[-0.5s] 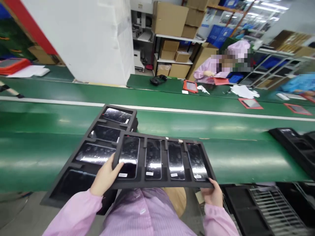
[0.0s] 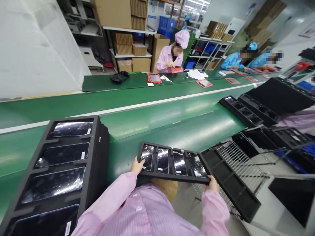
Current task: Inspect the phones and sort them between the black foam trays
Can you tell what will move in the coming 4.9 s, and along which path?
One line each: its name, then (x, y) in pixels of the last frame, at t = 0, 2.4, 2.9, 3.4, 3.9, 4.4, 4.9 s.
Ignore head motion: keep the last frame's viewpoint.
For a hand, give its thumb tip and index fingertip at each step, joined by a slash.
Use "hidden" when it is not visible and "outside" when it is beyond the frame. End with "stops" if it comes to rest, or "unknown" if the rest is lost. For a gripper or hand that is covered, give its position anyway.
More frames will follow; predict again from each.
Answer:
black foam tray with four slots: (172, 164) hidden (157, 145) stops
blue-edged smartphone: (146, 158) (135, 152) stops
blue-edged smartphone: (162, 161) (149, 143) stops
blue-edged smartphone: (180, 163) (162, 139) stops
blue-edged smartphone: (198, 166) (174, 135) stops
left hand: (143, 158)/(140, 156) (117, 164)/(112, 161) (118, 132)/(116, 130) (119, 138)/(118, 134) (123, 139)/(124, 137) (124, 133)/(126, 131) (123, 132)/(127, 130)

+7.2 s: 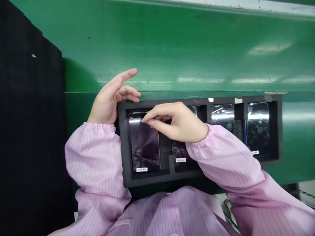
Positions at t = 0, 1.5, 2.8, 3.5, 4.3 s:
left hand: (123, 74)/(137, 72) (118, 78)/(125, 73) (114, 78)/(125, 73) stops
right hand: (152, 122)/(142, 126) (188, 124)/(181, 114) (178, 120)/(175, 112) (187, 118)/(184, 122) (204, 133)/(196, 135)

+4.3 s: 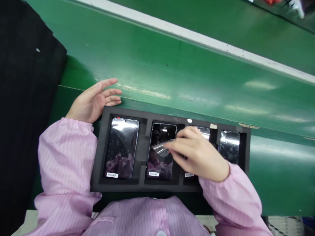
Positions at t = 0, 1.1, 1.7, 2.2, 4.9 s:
black foam tray with four slots: (175, 152) (175, 152) (175, 152) (171, 160) (156, 155)
blue-edged smartphone: (122, 148) (122, 148) (122, 148) (114, 149) (99, 145)
blue-edged smartphone: (161, 151) (161, 151) (161, 151) (151, 154) (138, 148)
blue-edged smartphone: (199, 147) (199, 147) (199, 147) (192, 169) (182, 151)
blue-edged smartphone: (229, 149) (229, 149) (229, 149) (232, 154) (221, 160)
left hand: (103, 82)/(115, 81) (101, 83)/(115, 82) (106, 111)/(106, 99) (97, 149)/(93, 133) unknown
right hand: (173, 148)/(166, 149) (138, 210)/(131, 217) (206, 143)/(207, 134) (194, 142)/(198, 135) (200, 157)/(191, 148)

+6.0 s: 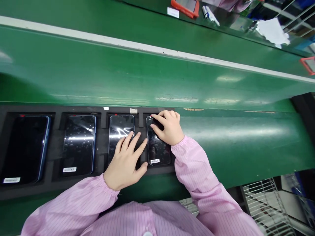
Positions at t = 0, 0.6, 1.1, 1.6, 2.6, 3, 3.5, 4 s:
blue-edged smartphone: (27, 149) (27, 149) (27, 149) (27, 149) (27, 149) (27, 149) (27, 149) (31, 134)
blue-edged smartphone: (79, 145) (79, 145) (79, 145) (79, 145) (79, 145) (79, 145) (61, 129) (88, 142)
blue-edged smartphone: (121, 136) (121, 136) (121, 136) (121, 144) (131, 139) (125, 142) stops
left hand: (144, 159)/(147, 140) (140, 158)/(148, 140) (140, 159)/(146, 143) (106, 142)/(102, 127) (115, 145)/(118, 127) (106, 153)/(109, 132) (53, 137)/(64, 127) (45, 145)/(24, 128)
right hand: (152, 124)/(151, 118) (168, 136)/(163, 129) (146, 147)/(139, 132) (148, 143)/(160, 123) (179, 142)/(180, 131) (173, 137)/(179, 124) (170, 138)/(174, 126) (168, 139)/(172, 126)

